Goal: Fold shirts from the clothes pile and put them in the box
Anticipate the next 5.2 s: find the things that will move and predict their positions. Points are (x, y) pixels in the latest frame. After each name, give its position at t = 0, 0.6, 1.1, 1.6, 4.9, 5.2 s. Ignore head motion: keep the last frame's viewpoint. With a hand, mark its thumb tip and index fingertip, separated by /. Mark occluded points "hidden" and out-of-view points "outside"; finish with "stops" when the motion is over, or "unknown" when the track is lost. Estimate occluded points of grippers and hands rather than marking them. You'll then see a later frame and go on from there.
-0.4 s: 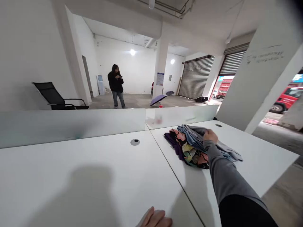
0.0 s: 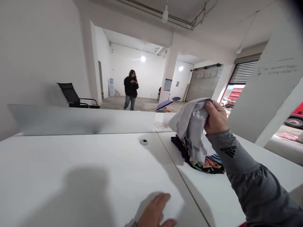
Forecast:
light grey button-up shirt: (193, 129) (133, 175) (127, 179) (103, 175) (96, 204) (100, 205)
left hand: (170, 216)/(167, 194) (89, 146)/(96, 145) (83, 157)/(101, 154) (37, 164)/(50, 146) (58, 220)/(41, 226) outside
right hand: (206, 103)/(203, 105) (141, 155)/(136, 140) (173, 128)/(171, 128) (99, 91)/(95, 79) (159, 223)/(158, 202) (152, 225)/(147, 217)

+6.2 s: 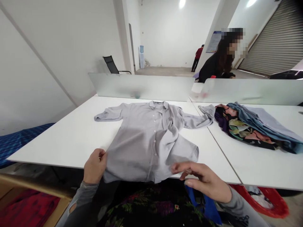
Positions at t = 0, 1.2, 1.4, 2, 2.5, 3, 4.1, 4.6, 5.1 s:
light grey button-up shirt: (149, 139) (157, 141) (157, 141) (158, 142) (158, 142) (158, 143) (154, 135) stops
left hand: (107, 152)/(104, 154) (159, 166)/(158, 160) (160, 166)/(165, 159) (170, 187)/(172, 180) (165, 183)/(170, 180) (159, 192)/(166, 186) (151, 120)/(149, 115) (150, 120)/(149, 115) (139, 110)/(138, 107)
right hand: (193, 167)/(188, 162) (200, 188)/(198, 181) (202, 187)/(198, 181) (209, 182)/(218, 182) (226, 189)/(227, 185) (187, 197)/(178, 187) unknown

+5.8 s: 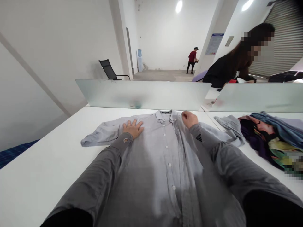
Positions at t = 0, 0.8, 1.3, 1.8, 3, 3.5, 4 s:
light grey button-up shirt: (163, 158) (176, 176) (178, 184) (181, 191) (175, 165) stops
left hand: (143, 127)/(142, 121) (177, 183)/(179, 181) (167, 216)/(170, 226) (127, 190)/(128, 193) (165, 130)/(164, 128) (173, 119)/(170, 115) (170, 128)/(174, 124)
right hand: (184, 118)/(182, 116) (195, 180)/(191, 180) outside outside (217, 133)/(214, 129) (211, 140)/(208, 135) (211, 139)/(207, 135)

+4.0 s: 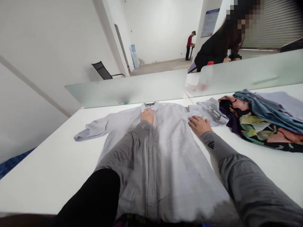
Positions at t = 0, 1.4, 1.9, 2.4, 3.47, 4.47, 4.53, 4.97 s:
light grey button-up shirt: (156, 148) (131, 151) (136, 147) (142, 154) (151, 155) (149, 147) (148, 147) (156, 145)
left hand: (151, 117)/(156, 113) (111, 194)/(103, 205) (122, 217)/(125, 217) outside (140, 217)/(147, 184) (161, 132)/(160, 124) stops

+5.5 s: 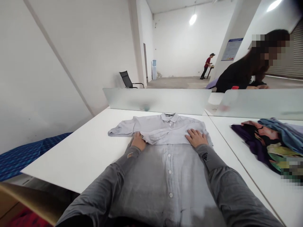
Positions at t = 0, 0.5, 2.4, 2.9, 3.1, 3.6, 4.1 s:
right hand: (187, 135)/(187, 130) (187, 135)/(188, 130) (188, 134)/(188, 130) (188, 134)/(188, 130) (188, 135)/(188, 131) (189, 135)/(188, 131) (197, 130)/(193, 127)

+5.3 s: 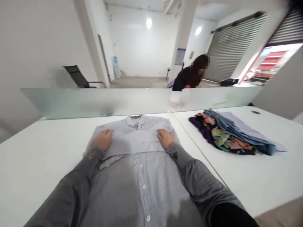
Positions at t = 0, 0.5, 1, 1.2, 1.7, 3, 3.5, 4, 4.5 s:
light grey button-up shirt: (140, 164) (139, 163) (140, 161) (140, 161) (141, 161) (142, 172) (145, 189) (140, 166) (137, 140)
left hand: (111, 134)/(113, 129) (111, 132)/(111, 131) (119, 136)/(121, 134) (119, 135)/(119, 129) (125, 144)/(125, 136) outside outside (49, 201)/(53, 196) (94, 132)/(91, 134)
right hand: (158, 135)/(158, 131) (158, 136)/(160, 135) (161, 135)/(162, 134) (165, 133)/(166, 133) (151, 142)/(152, 134) outside/(223, 226) outside (211, 150)/(202, 151) (167, 122)/(166, 119)

